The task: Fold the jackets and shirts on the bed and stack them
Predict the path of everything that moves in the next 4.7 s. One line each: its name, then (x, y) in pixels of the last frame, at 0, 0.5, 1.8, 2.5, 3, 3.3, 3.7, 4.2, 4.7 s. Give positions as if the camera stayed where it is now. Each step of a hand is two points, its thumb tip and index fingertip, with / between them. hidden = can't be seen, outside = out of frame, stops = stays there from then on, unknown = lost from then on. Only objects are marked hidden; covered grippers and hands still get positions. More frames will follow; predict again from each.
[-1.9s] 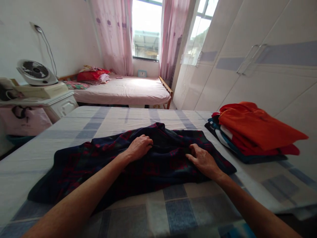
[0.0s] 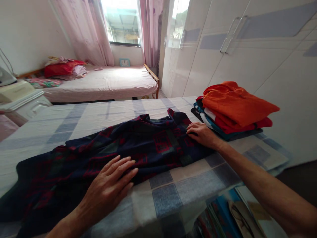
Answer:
dark plaid shirt: (124, 149) (117, 156) (130, 155) (130, 158) (135, 159) (135, 160) (132, 159) stops
left hand: (130, 181)/(138, 171) (137, 190)/(143, 186) (127, 129)/(123, 123) (116, 156)/(123, 143) (63, 145)/(73, 135) (80, 137)/(85, 135) (80, 138)/(83, 133) (88, 150)/(87, 148) (64, 162)/(76, 161)
right hand: (189, 135)/(186, 135) (187, 126)/(189, 127) (177, 113)/(165, 111) (205, 133)/(198, 129) (189, 128)/(187, 123) (183, 124)/(182, 121) (181, 121)/(179, 118) (175, 126)/(176, 127) (186, 128)/(185, 131)

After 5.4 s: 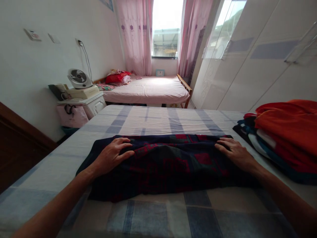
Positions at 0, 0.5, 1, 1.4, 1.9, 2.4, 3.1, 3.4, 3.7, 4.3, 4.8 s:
dark plaid shirt: (168, 164) (171, 166) (175, 168) (164, 165) (168, 165) (171, 165) (157, 167) (178, 166) (225, 160) (211, 161) (209, 159)
left hand: (132, 152)/(133, 147) (132, 160)/(138, 147) (133, 146)/(134, 147) (138, 142)/(139, 140) (119, 147)/(121, 140) (88, 157)/(91, 160) (96, 156)/(96, 156) (128, 132)/(127, 131) (234, 118)/(227, 116) (180, 133)/(174, 133) (178, 138)/(178, 132)
right hand: (217, 145)/(216, 143) (263, 160)/(250, 149) (272, 151)/(265, 141) (217, 144)/(217, 136) (209, 154)/(206, 141) (204, 154)/(199, 142) (153, 165)/(154, 149) (192, 142)/(179, 135) (250, 133)/(222, 134) (246, 149)/(251, 144) (235, 143)/(232, 138)

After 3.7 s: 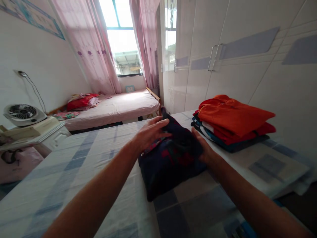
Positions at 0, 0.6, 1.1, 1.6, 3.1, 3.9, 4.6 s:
dark plaid shirt: (171, 157) (174, 160) (168, 159) (148, 175) (151, 173) (156, 168) (153, 168)
left hand: (167, 122)/(167, 121) (144, 144)/(141, 145) (140, 150)/(142, 144) (111, 189)/(113, 177) (137, 146)/(138, 139) (146, 167)/(145, 156) (131, 211)/(154, 180)
right hand: (190, 128)/(176, 134) (198, 140)/(202, 134) (187, 138)/(185, 135) (167, 133)/(166, 130) (162, 136)/(163, 128) (165, 141)/(166, 137) (175, 227)/(166, 217)

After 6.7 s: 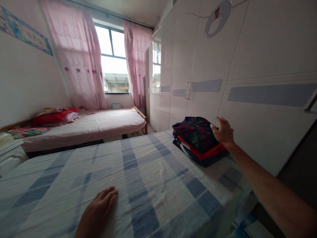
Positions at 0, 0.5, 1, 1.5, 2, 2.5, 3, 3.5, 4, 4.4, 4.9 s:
dark plaid shirt: (197, 132) (198, 131) (200, 133) (200, 133) (200, 133) (200, 133) (200, 133) (200, 133) (195, 135) (147, 165) (143, 171)
left hand: (114, 196)/(118, 194) (113, 195)/(119, 193) (113, 196)/(119, 193) (112, 196)/(115, 186) (110, 195)/(114, 186) (110, 195)/(114, 187) (109, 195)/(113, 187) (109, 195)/(113, 187) (109, 195)/(115, 186) (114, 197)/(116, 181) (115, 196)/(120, 195)
right hand: (212, 126)/(217, 118) (200, 134)/(202, 129) (152, 166)/(152, 159) (153, 167)/(153, 161) (153, 167)/(152, 161) (152, 167)/(152, 161) (155, 165)/(152, 160) (206, 137)/(209, 132) (193, 137)/(195, 135) (118, 182)/(119, 183) (172, 148)/(170, 147)

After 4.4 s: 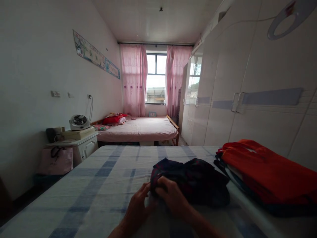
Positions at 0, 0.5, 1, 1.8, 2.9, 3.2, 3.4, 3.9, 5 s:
dark plaid shirt: (191, 180) (183, 185) (151, 161) (164, 214) (92, 188) (128, 180) stops
orange jacket: (267, 169) (267, 169) (267, 169) (267, 169) (267, 169) (267, 169) (267, 169) (260, 165) (204, 168)
left hand: (153, 200)/(156, 185) (155, 199)/(159, 200) (131, 132)/(133, 134) (125, 177)/(122, 183) (77, 199)/(85, 184) (116, 190)/(121, 179) (145, 196)/(150, 187) (150, 197)/(153, 193) (148, 191)/(150, 178)
right hand: (161, 187)/(161, 188) (215, 169)/(212, 167) (216, 173)/(213, 169) (207, 176)/(203, 173) (204, 178)/(200, 176) (205, 177)/(200, 174) (219, 164)/(214, 161) (264, 167)/(268, 162) (188, 177)/(192, 177)

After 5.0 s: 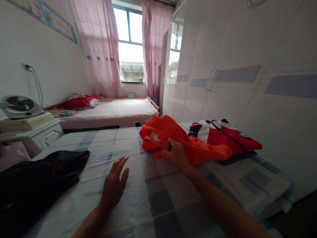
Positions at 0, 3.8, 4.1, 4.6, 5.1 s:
orange jacket: (178, 140) hidden (66, 156) stops
right hand: (165, 150)/(168, 150) (182, 151)/(180, 150) (182, 150)/(180, 150) (208, 135)/(207, 132) (231, 141)/(233, 140)

